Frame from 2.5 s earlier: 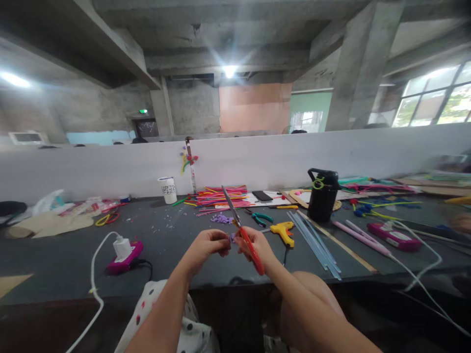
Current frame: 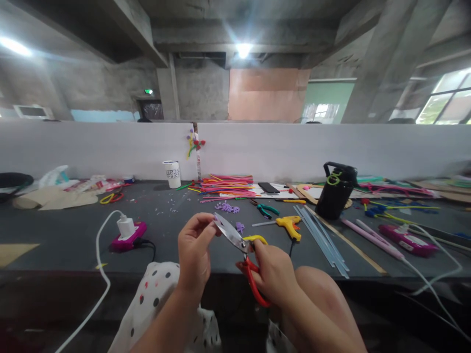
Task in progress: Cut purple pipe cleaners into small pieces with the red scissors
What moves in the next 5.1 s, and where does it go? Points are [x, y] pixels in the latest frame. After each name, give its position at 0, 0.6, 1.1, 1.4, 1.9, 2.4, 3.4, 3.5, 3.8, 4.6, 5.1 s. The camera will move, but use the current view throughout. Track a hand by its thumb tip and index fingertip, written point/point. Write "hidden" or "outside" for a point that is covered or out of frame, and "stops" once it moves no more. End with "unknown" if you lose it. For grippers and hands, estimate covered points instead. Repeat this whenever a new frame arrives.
red-handled scissors: [245, 250] [245, 247] [245, 247] [246, 247] [246, 247] [244, 224] [246, 243] [248, 237] [249, 214] [240, 215] [240, 220]
small purple pipe cleaner piece: [216, 222] [216, 222] [217, 222] [217, 222] [217, 222] [231, 237] [222, 224] [222, 222] [224, 207] [220, 197] [219, 198]
left hand: [215, 223]/[215, 222] [215, 223]/[215, 222] [216, 223]/[215, 222] [216, 223]/[215, 222] [215, 222]/[214, 220] [231, 236]/[231, 239] [222, 226]/[221, 225] [221, 224]/[220, 222] [224, 208]/[223, 207] [221, 200]/[221, 200] [221, 200]/[220, 199]
right hand: [243, 261]/[253, 259] [243, 255]/[254, 255] [243, 255]/[254, 255] [243, 255]/[255, 257] [242, 255]/[255, 259] [237, 237]/[235, 239] [238, 253]/[246, 253] [238, 248]/[247, 250] [245, 228]/[245, 227] [238, 221]/[243, 221] [237, 226]/[243, 226]

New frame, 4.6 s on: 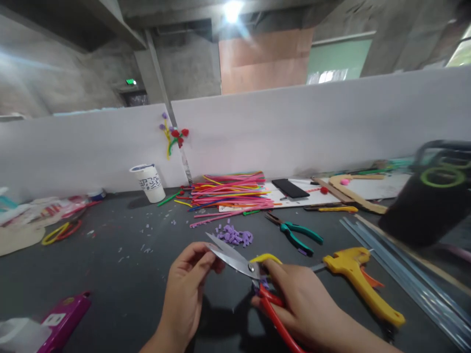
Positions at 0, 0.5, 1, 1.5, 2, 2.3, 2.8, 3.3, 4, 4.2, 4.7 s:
red-handled scissors: [257, 275] [258, 283] [256, 284] [256, 285] [261, 272] [245, 249] [250, 255] [255, 249] [253, 251] [252, 256] [254, 250]
small purple pipe cleaner piece: [211, 248] [209, 251] [208, 250] [207, 252] [214, 255] [229, 267] [239, 278] [239, 273] [244, 282] [244, 282] [240, 274]
left hand: [214, 256]/[213, 255] [212, 256]/[212, 253] [212, 254]/[214, 255] [212, 255]/[213, 256] [215, 257]/[215, 261] [229, 272]/[229, 277] [241, 281]/[248, 291] [243, 278]/[240, 287] [245, 290]/[247, 290] [244, 284]/[244, 289] [241, 280]/[239, 286]
right hand: [254, 299]/[264, 286] [254, 307]/[265, 296] [255, 305]/[264, 294] [256, 308]/[265, 297] [257, 293]/[273, 296] [240, 274]/[246, 278] [239, 278]/[244, 282] [242, 268]/[246, 272] [246, 276]/[249, 277] [246, 279]/[248, 279] [247, 267]/[252, 270]

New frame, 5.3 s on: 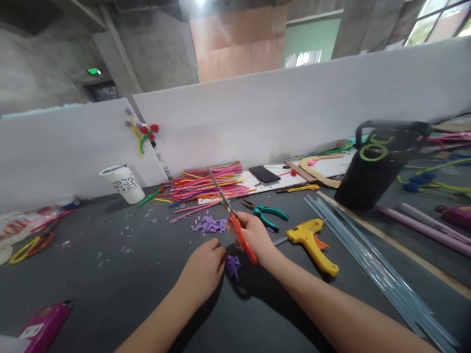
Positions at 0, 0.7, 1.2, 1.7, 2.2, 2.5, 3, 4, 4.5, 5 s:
red-handled scissors: [232, 215] [228, 216] [230, 213] [234, 210] [232, 211] [231, 213] [207, 244] [216, 239] [218, 236] [221, 229]
small purple pipe cleaner piece: hidden hidden hidden hidden hidden [174, 219] [201, 249] [207, 251] [207, 249] [201, 243]
left hand: [223, 256]/[227, 264] [193, 241]/[183, 225] [186, 263]/[187, 242] [180, 234]/[187, 229] [193, 229]/[196, 231] [176, 220]/[175, 222] [205, 241]/[204, 236] [206, 251]/[206, 258] [207, 250]/[205, 263] [203, 246]/[204, 248]
right hand: [228, 227]/[231, 229] [227, 231]/[227, 232] [228, 227]/[231, 229] [228, 222]/[232, 225] [230, 225]/[232, 228] [228, 227]/[231, 229] [205, 257]/[205, 258] [209, 254]/[210, 254] [204, 252]/[212, 253] [211, 246]/[216, 247]

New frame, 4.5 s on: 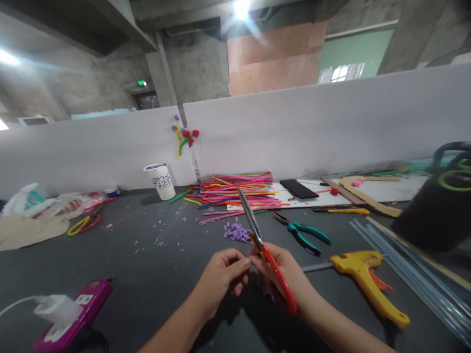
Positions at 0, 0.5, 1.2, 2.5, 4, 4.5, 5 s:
red-handled scissors: [262, 247] [266, 240] [259, 248] [259, 250] [259, 242] [261, 249] [260, 261]
small purple pipe cleaner piece: [249, 258] [244, 250] [251, 266] [251, 263] [223, 236] [216, 233] [213, 234]
left hand: [250, 259]/[247, 273] [246, 254]/[245, 257] [250, 269]/[250, 270] [248, 267]/[252, 268] [224, 240]/[220, 239] [218, 237]/[216, 235] [216, 240]/[214, 235]
right hand: [247, 261]/[255, 264] [255, 256]/[260, 258] [254, 263]/[255, 264] [260, 268]/[261, 266] [256, 258]/[264, 250] [263, 266]/[267, 255] [261, 277]/[272, 270]

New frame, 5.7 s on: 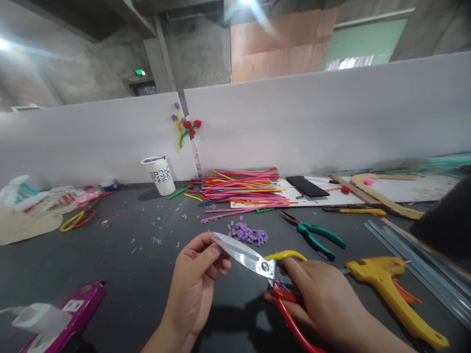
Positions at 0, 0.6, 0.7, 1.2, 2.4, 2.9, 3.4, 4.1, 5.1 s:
red-handled scissors: [270, 270] [269, 270] [269, 270] [279, 262] [268, 262] [262, 263] [261, 266] [262, 267] [282, 262]
small purple pipe cleaner piece: [216, 239] [215, 240] [216, 240] [227, 241] [258, 281] [218, 239] [214, 239] [213, 239] [268, 286]
left hand: [222, 244]/[221, 240] [220, 244]/[220, 242] [220, 243]/[221, 242] [228, 246]/[226, 246] [258, 284]/[261, 283] [222, 247]/[219, 245] [218, 243]/[218, 245] [219, 243]/[218, 242] [268, 286]/[268, 288]
right hand: [271, 291]/[285, 284] [270, 293]/[284, 284] [271, 293]/[284, 284] [271, 283]/[286, 283] [264, 279]/[272, 281] [257, 285]/[270, 273] [256, 287]/[273, 277] [255, 286]/[274, 280] [269, 278]/[273, 282]

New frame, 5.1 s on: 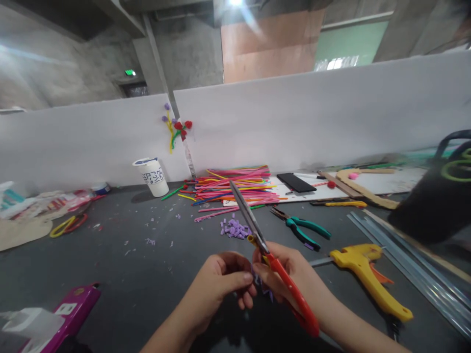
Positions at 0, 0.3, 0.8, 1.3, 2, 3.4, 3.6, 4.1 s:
red-handled scissors: [266, 253] [261, 256] [262, 253] [251, 254] [250, 259] [250, 259] [258, 256] [254, 267]
small purple pipe cleaner piece: [254, 276] [253, 276] [243, 267] [210, 236] [202, 237] [201, 235] [211, 239] [248, 282]
left hand: [253, 275]/[253, 277] [250, 280]/[257, 281] [241, 264]/[243, 266] [213, 239]/[214, 242] [209, 239]/[207, 238] [205, 239]/[205, 238] [216, 242]/[215, 244] [242, 284]/[254, 290]
right hand: [254, 268]/[258, 271] [261, 276]/[262, 277] [251, 269]/[258, 273] [246, 275]/[258, 264] [245, 279]/[261, 270] [245, 278]/[264, 277] [248, 272]/[263, 279] [258, 284]/[259, 283]

